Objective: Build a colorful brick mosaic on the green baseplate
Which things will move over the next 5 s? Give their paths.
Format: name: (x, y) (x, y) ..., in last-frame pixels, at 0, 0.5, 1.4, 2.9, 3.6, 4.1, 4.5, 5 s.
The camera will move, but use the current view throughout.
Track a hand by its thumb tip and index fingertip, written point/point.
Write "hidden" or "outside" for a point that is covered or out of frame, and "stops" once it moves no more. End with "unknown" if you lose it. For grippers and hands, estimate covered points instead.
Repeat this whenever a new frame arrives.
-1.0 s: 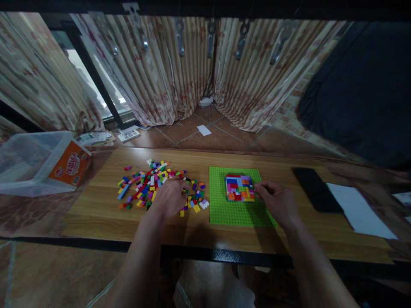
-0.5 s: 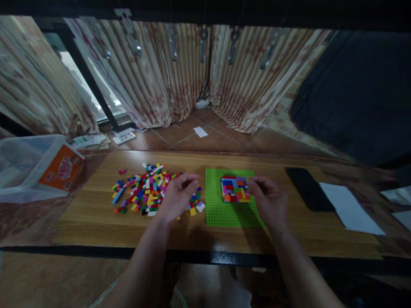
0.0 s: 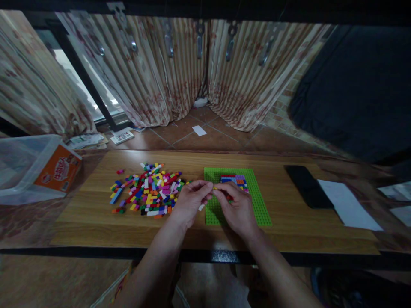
left hand: (216, 184)/(213, 189) (197, 178)/(195, 178) (181, 177)/(181, 177) (221, 200)/(222, 201) (218, 199)/(219, 199) (217, 197)/(217, 199) (204, 187)/(206, 188) (175, 179)/(175, 180)
right hand: (216, 191)/(210, 191) (211, 192)/(207, 191) (198, 191)/(197, 186) (252, 198)/(249, 198) (248, 197)/(250, 198) (247, 195)/(250, 199) (254, 180)/(252, 180) (239, 189)/(239, 179)

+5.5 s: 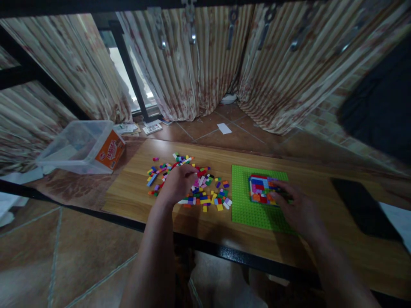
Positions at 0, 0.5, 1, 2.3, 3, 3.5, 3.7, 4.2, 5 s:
left hand: (199, 177)/(198, 182) (193, 171)/(193, 177) (191, 170)/(194, 174) (184, 165)/(184, 166) (151, 153)/(153, 154) (153, 154)/(155, 154) (153, 155)/(155, 154) (149, 154)/(151, 154) (146, 155)/(149, 155)
right hand: (272, 192)/(271, 182) (209, 215)/(206, 216) (203, 207)/(200, 208) (221, 188)/(210, 185) (204, 177)/(193, 171) (199, 172)/(196, 169) (195, 172)/(193, 172) (182, 172)/(180, 166) (181, 173)/(178, 169)

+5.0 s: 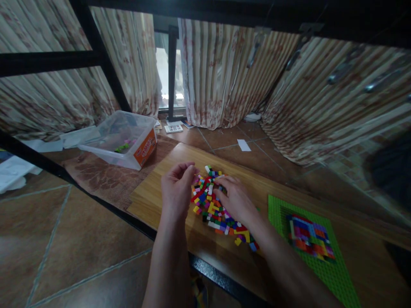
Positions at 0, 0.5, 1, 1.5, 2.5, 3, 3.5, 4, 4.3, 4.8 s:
lime green brick: hidden hidden hidden (298, 215) (324, 247) (324, 247) (327, 247) hidden hidden hidden
left hand: (197, 167)/(197, 166) (198, 167)/(196, 166) (189, 165)/(188, 165) (217, 170)/(213, 170) (300, 236)/(303, 239) (298, 237)/(300, 239) (301, 237)/(304, 241) (268, 196)/(266, 194) (263, 195)/(263, 192) (262, 196)/(262, 194)
right hand: (217, 190)/(213, 185) (218, 187)/(213, 186) (214, 187)/(213, 187) (297, 219)/(297, 213) (332, 254)/(323, 253) (331, 254)/(326, 253) (330, 253)/(329, 252) (338, 247)/(335, 248) (280, 249)/(274, 248) (265, 241)/(255, 235)

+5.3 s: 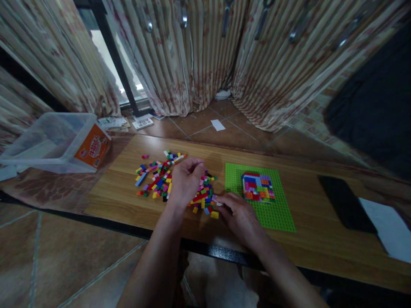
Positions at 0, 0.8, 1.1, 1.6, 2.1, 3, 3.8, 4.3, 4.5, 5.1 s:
left hand: (204, 166)/(207, 164) (168, 155)/(168, 154) (158, 154)/(160, 153) (150, 154)/(151, 153) (153, 155)/(155, 154) (101, 158)/(99, 157) (79, 168)/(76, 167) (75, 168)/(70, 168) (88, 162)/(79, 162) (242, 180)/(244, 178)
right hand: (219, 206)/(212, 202) (200, 211)/(194, 208) (190, 211)/(187, 194) (194, 195)/(193, 181) (202, 196)/(198, 190) (190, 198)/(188, 192) (171, 200)/(167, 197) (133, 195)/(135, 198) (141, 194)/(139, 198) (277, 201)/(272, 199)

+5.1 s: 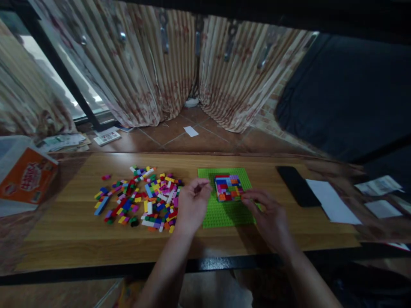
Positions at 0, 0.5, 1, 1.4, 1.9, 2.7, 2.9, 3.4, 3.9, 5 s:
small red brick: (241, 197) (232, 195) (234, 195) (234, 194) hidden hidden hidden hidden hidden hidden
left hand: (211, 186)/(213, 184) (220, 193)/(223, 191) (222, 194)/(225, 193) (222, 194)/(225, 193) (207, 186)/(208, 183) (234, 206)/(237, 207) (225, 198)/(227, 197) (222, 196)/(225, 196) (218, 195)/(220, 194) (151, 177)/(151, 174)
right hand: (245, 199)/(242, 198) (235, 196)/(233, 197) (237, 196)/(236, 196) (237, 196)/(236, 196) (237, 193)/(237, 192) (236, 193)/(236, 191) (241, 188)/(240, 190) (236, 189)/(238, 189) (240, 186)/(239, 190) (192, 228)/(188, 220)

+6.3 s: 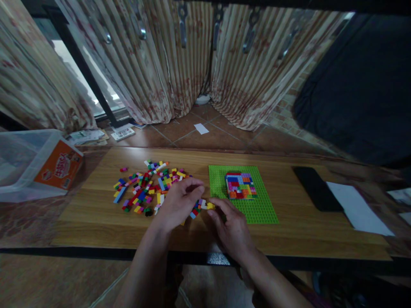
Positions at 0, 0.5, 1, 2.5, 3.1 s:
yellow brick: (211, 205) (203, 214) (205, 217) (202, 211) hidden
left hand: (205, 189)/(206, 187) (170, 178)/(177, 177) (141, 185)/(146, 175) (153, 181)/(156, 175) (211, 202)/(213, 188)
right hand: (212, 211)/(207, 202) (203, 219)/(199, 212) (206, 218)/(201, 213) (207, 217)/(198, 219) (213, 207)/(214, 192)

